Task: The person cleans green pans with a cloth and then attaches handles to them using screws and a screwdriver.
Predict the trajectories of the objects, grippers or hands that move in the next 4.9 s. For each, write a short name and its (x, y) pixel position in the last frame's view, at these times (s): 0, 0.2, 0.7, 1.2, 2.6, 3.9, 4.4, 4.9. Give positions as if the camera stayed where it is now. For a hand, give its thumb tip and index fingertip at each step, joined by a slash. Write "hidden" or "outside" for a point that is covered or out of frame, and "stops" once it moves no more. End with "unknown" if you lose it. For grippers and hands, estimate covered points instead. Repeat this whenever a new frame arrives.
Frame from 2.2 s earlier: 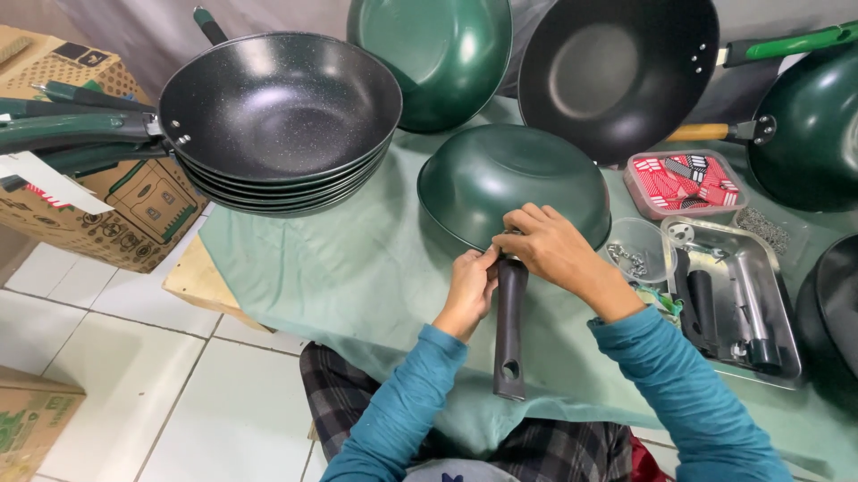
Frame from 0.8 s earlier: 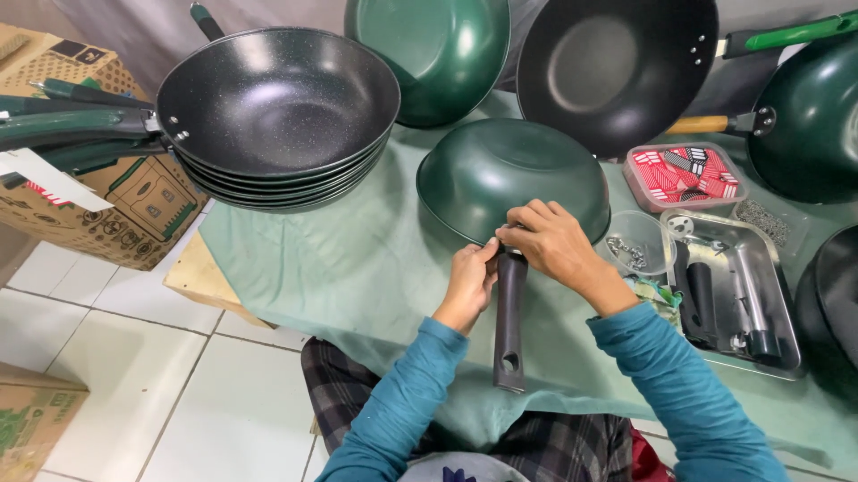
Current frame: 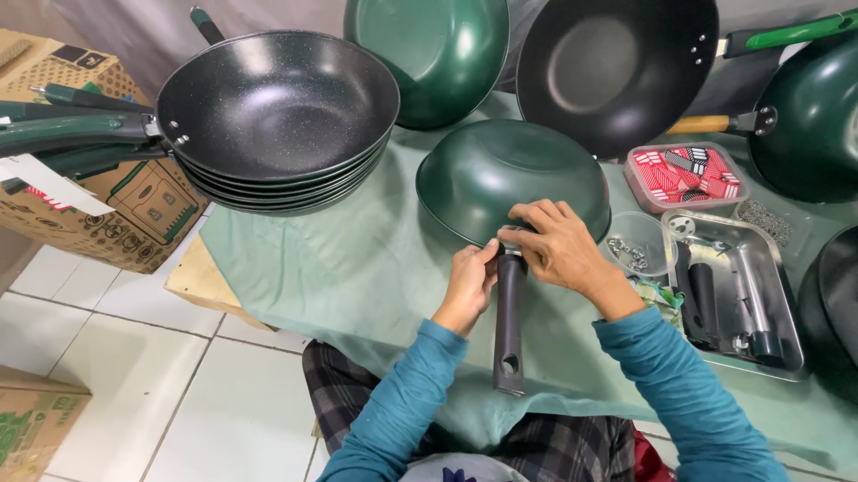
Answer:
green pan with dark handle: (512, 186) (511, 187) (511, 186) (513, 186) (515, 186) (509, 203) (511, 212) (529, 222)
left hand: (494, 240)/(492, 251) (493, 241)/(491, 252) (493, 242)/(491, 253) (492, 243)/(490, 254) (493, 242)/(488, 255) (458, 250)/(448, 269) (428, 249)/(430, 260) (454, 246)/(435, 202)
right hand: (525, 233)/(508, 241) (536, 233)/(508, 239) (532, 239)/(521, 253) (502, 242)/(513, 237) (540, 229)/(511, 243) (595, 223)/(613, 192) (614, 242)/(620, 215) (645, 244)/(640, 220)

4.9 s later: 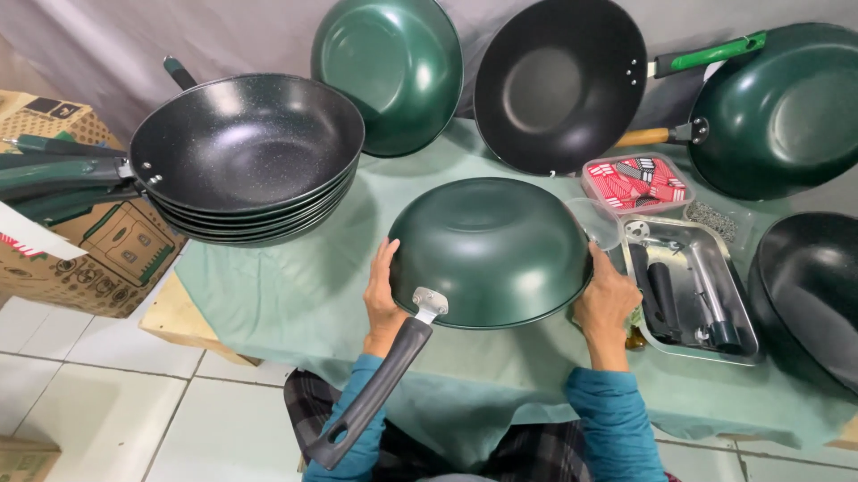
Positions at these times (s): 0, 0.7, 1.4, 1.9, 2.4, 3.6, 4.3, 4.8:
green pan with dark handle: (488, 253) (513, 223) (552, 200) (530, 196) (524, 197) (525, 193) (529, 196) (529, 188)
yellow-handled screwdriver: (634, 339) (634, 339) (634, 339) (639, 347) (631, 347) (678, 363) (608, 268) (527, 239)
left hand: (418, 281)/(394, 241) (406, 252)/(405, 208) (454, 238)/(447, 235) (456, 253)/(451, 251) (454, 257)/(454, 253) (454, 257)/(455, 255) (454, 256)/(454, 255) (455, 248)/(453, 249)
right hand: (599, 265)/(592, 243) (578, 240)/(582, 234) (649, 274)/(648, 259) (636, 346)/(643, 335) (621, 355)/(635, 336) (735, 396)/(735, 375) (671, 274)/(664, 268) (561, 216)/(546, 219)

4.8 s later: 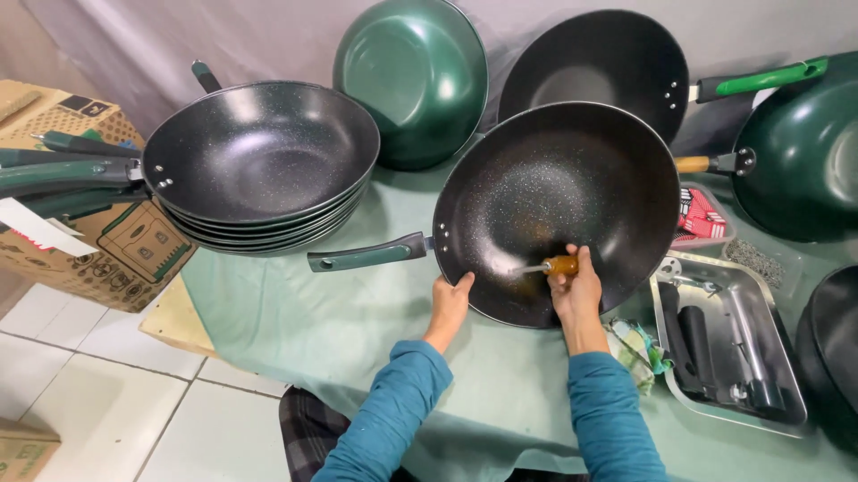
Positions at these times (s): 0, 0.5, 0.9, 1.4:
yellow-handled screwdriver: (547, 268) (536, 286) stops
left hand: (471, 271)/(469, 271) (473, 273)/(470, 271) (476, 278)/(463, 266) (468, 267)/(465, 249)

